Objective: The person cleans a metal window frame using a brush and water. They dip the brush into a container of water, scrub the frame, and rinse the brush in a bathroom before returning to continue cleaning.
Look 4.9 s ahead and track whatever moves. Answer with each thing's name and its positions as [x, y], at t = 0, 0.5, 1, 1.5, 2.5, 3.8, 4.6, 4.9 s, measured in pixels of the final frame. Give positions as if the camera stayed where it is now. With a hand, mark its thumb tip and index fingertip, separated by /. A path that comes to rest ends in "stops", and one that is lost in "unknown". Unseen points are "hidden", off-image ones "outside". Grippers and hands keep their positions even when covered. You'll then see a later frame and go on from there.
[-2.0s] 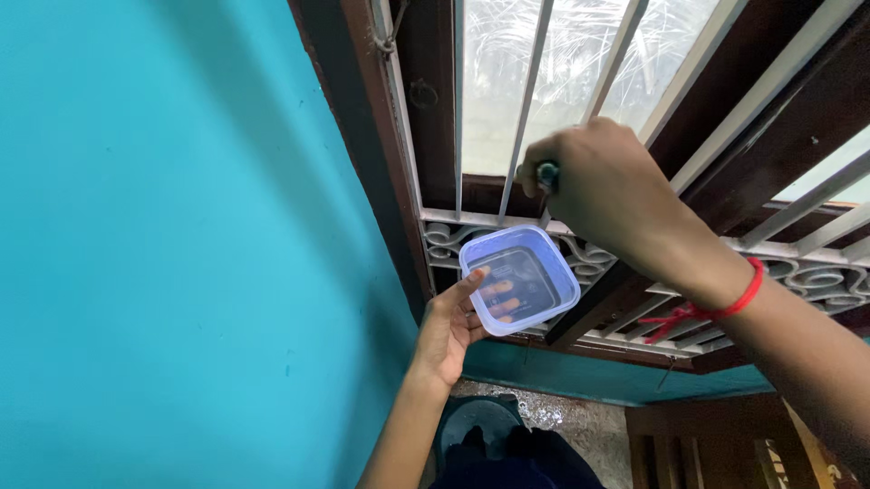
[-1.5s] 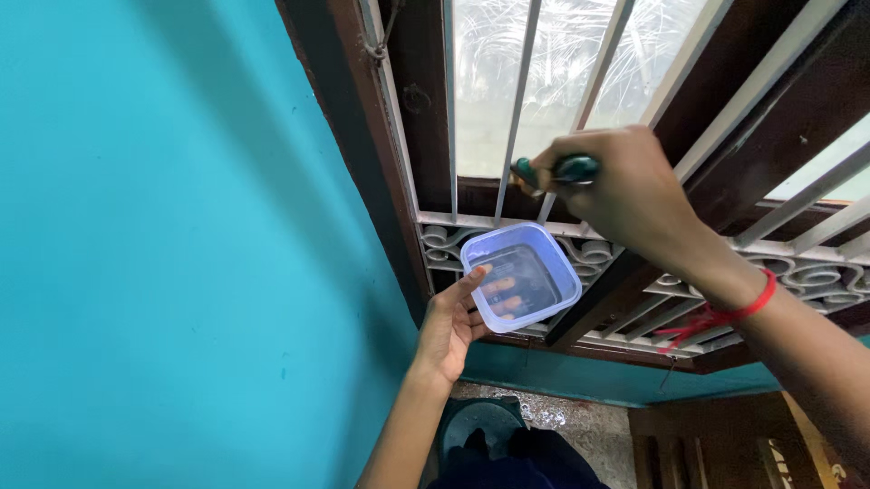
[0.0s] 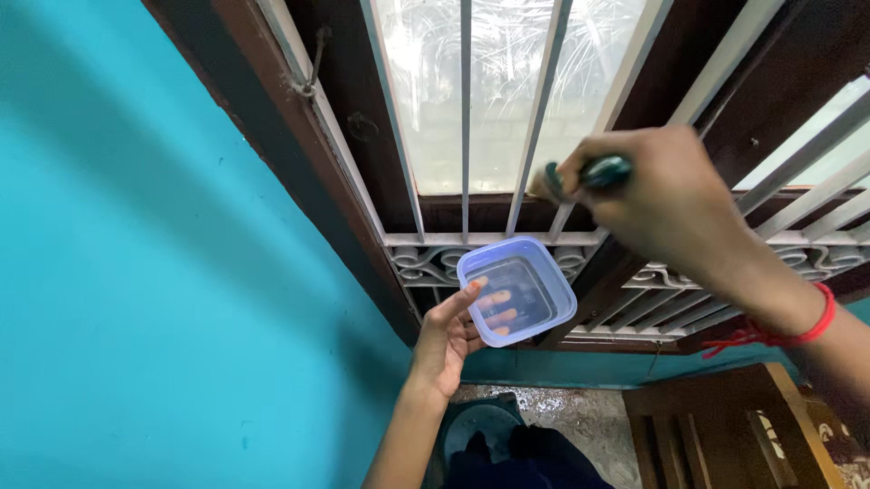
translucent purple plastic container: [517, 291] [527, 287] [547, 282] [544, 285] [534, 286] [504, 292] [468, 301] [449, 303]
green-handled paintbrush: [571, 179] [640, 218] [733, 210] [642, 215] [680, 216] [575, 194] [623, 248] [551, 262]
left hand: [473, 291]/[485, 287] [483, 283]/[496, 281] [503, 280]/[515, 278] [504, 281]/[515, 281] [495, 283]/[511, 283] [460, 295]/[478, 291] [420, 311]/[442, 301] [402, 315]/[426, 304]
right hand: [562, 181]/[565, 189] [628, 250]/[619, 233] [730, 240]/[737, 232] [648, 229]/[644, 224] [692, 233]/[689, 228] [570, 206]/[570, 199] [623, 283]/[631, 286] [539, 286]/[551, 271]

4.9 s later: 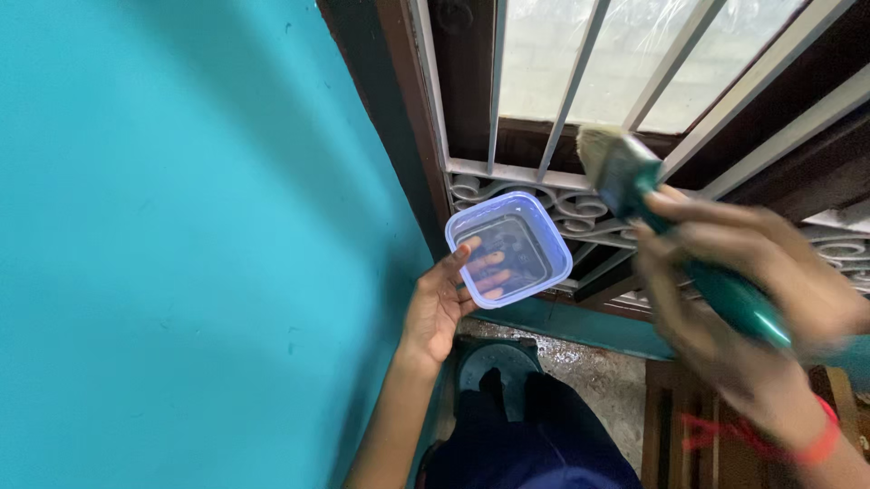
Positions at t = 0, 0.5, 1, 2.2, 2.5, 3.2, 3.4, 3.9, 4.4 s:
translucent purple plastic container: [508, 250] [504, 248] [503, 248] [494, 231] [489, 225] [482, 222] [483, 220] [473, 224] [471, 220]
green-handled paintbrush: [666, 224] [616, 171] [607, 146] [543, 237] [514, 36] [495, 8] [495, 21] [459, 113] [440, 143]
left hand: [459, 252]/[479, 246] [454, 250]/[477, 245] [456, 252]/[475, 245] [455, 234]/[474, 232] [443, 231]/[465, 227] [433, 231]/[456, 223] [433, 230]/[456, 221] stops
right hand: [641, 249]/[664, 234] [606, 170]/[612, 170] [610, 163]/[610, 169] [579, 257]/[555, 241] [511, 84]/[511, 84] [496, 52]/[500, 55] [486, 54]/[495, 50] [461, 180]/[451, 168] [436, 186]/[426, 174]

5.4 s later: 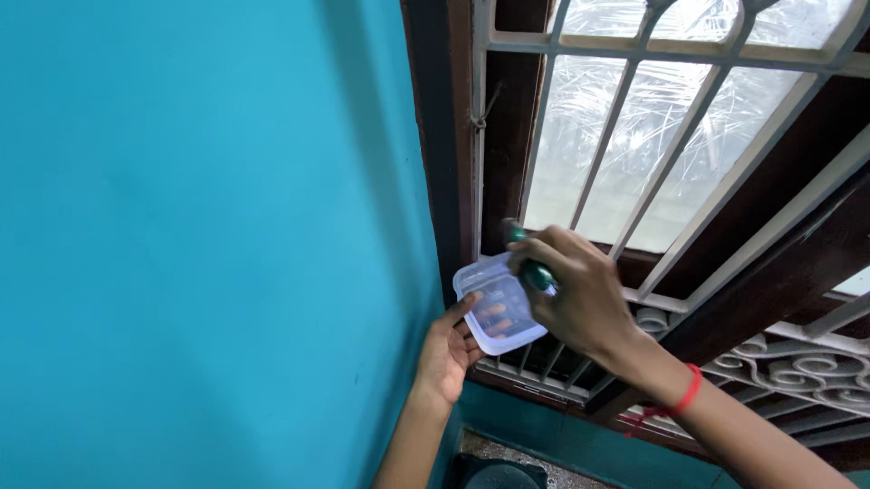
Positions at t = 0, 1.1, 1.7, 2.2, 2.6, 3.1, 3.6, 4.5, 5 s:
translucent purple plastic container: [503, 303] [559, 304] [541, 314] [534, 324] [534, 331] [529, 335] [542, 338] [588, 347] [587, 346]
green-handled paintbrush: [523, 251] [622, 259] [644, 242] [611, 257] [631, 216] [642, 290] [644, 272] [746, 234] [725, 212]
left hand: [470, 301]/[489, 302] [520, 297]/[531, 300] [503, 305]/[515, 310] [497, 315]/[510, 316] [498, 320]/[511, 324] [494, 325]/[507, 326] [506, 327]/[518, 329] [554, 331]/[558, 340] [554, 328]/[560, 336]
right hand: [519, 280]/[512, 264] [623, 295]/[608, 290] [659, 282]/[646, 282] [598, 301]/[589, 281] [605, 245]/[603, 236] [640, 308]/[639, 308] [642, 285]/[639, 279] [717, 270]/[716, 275] [704, 241]/[696, 220]

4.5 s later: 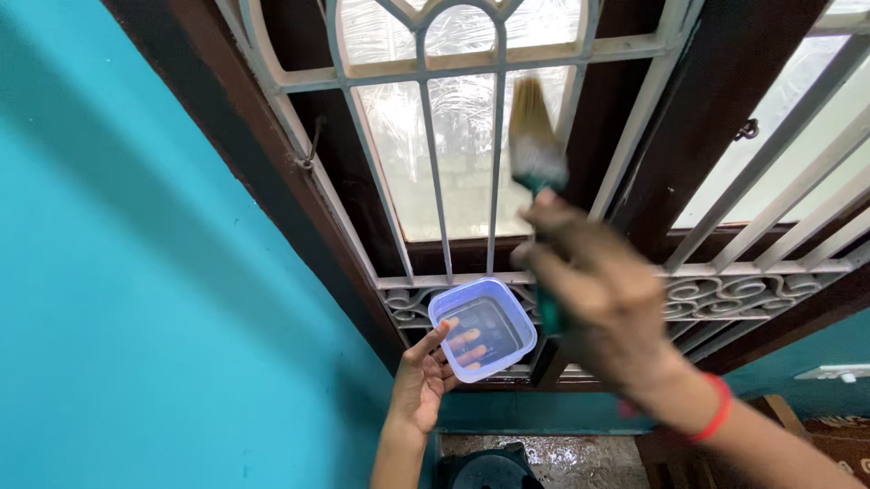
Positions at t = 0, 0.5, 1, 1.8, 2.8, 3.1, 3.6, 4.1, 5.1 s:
translucent purple plastic container: [483, 330] [483, 330] [485, 338] [481, 347] [499, 339] [508, 338] [503, 330] [505, 337] [506, 337]
green-handled paintbrush: [542, 201] [518, 186] [481, 212] [539, 259] [583, 257] [586, 164] [572, 171] [567, 269] [613, 232]
left hand: [441, 330]/[459, 330] [443, 326]/[461, 326] [447, 327]/[467, 326] [442, 343]/[462, 340] [459, 332]/[477, 332] [466, 326]/[484, 330] stops
right hand: [530, 241]/[531, 246] [512, 217]/[496, 201] [454, 220]/[475, 233] [515, 272]/[519, 275] [562, 266]/[566, 266] [581, 206]/[578, 195] [572, 183]/[562, 191] [549, 297]/[544, 288] [601, 228]/[603, 221]

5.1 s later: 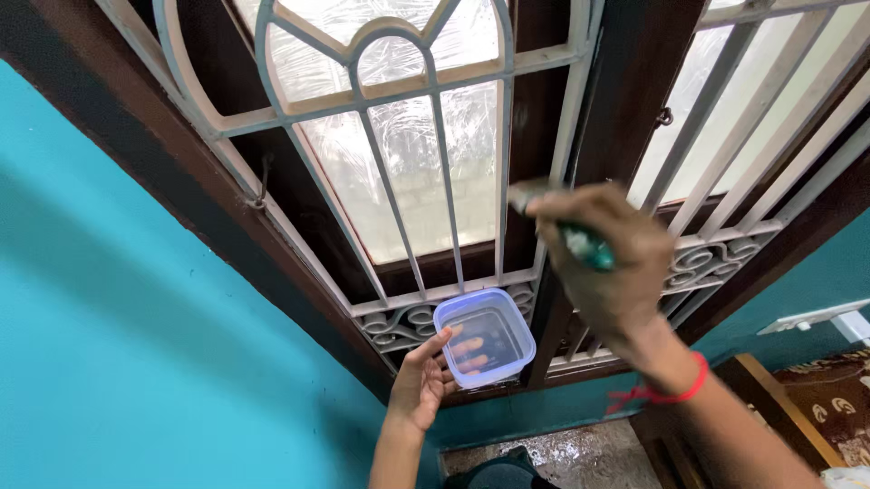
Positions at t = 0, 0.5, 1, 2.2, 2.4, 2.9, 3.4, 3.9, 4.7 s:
translucent purple plastic container: [484, 338] [483, 338] [486, 338] [493, 328] [462, 326] [406, 340] [405, 343] [396, 351] [382, 361]
green-handled paintbrush: [557, 224] [549, 265] [559, 256] [531, 327] [495, 259] [378, 238] [365, 256] [388, 252] [316, 260]
left hand: [443, 332]/[461, 331] [442, 334]/[461, 333] [446, 335]/[464, 334] [451, 328]/[471, 327] [418, 332]/[442, 333] [362, 354]/[386, 346] [360, 356]/[384, 347] [350, 365]/[377, 353] [338, 379]/[365, 365]
right hand: [547, 223]/[547, 216] [544, 260]/[539, 254] [557, 235]/[558, 238] [530, 343]/[521, 320] [474, 273]/[478, 256] [361, 236]/[377, 231] [365, 263]/[362, 255] [382, 264]/[383, 251] [331, 263]/[334, 263]

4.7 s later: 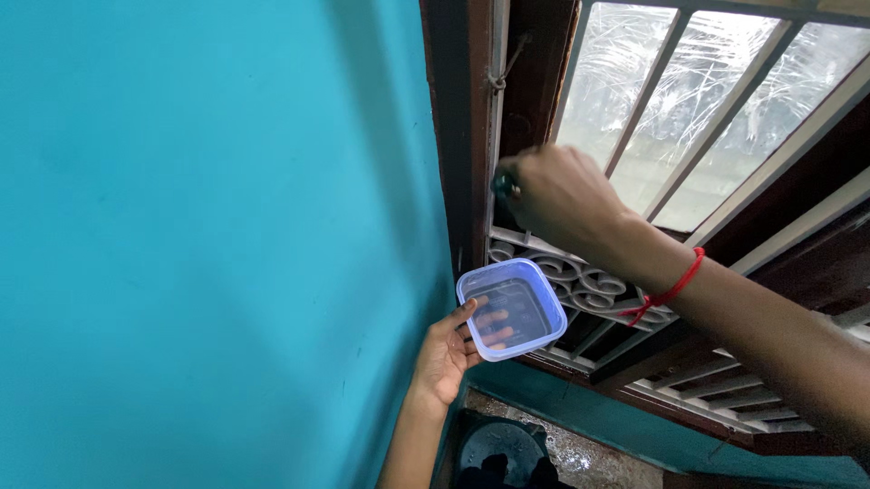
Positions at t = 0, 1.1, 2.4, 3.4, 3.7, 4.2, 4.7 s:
translucent purple plastic container: [511, 310] [508, 303] [497, 317] [500, 333] [497, 335] stops
green-handled paintbrush: [506, 182] [580, 155] [637, 115] [586, 123] [596, 189] [554, 206] [493, 249]
left hand: [470, 304]/[487, 303] [466, 296]/[483, 295] [455, 313]/[472, 312] [457, 328]/[473, 324] [453, 330]/[471, 327] stops
right hand: [519, 192]/[519, 194] [566, 160]/[565, 155] [610, 141]/[660, 124] [557, 123]/[587, 118] [595, 184]/[613, 181] [544, 210]/[545, 213] [501, 274]/[492, 255]

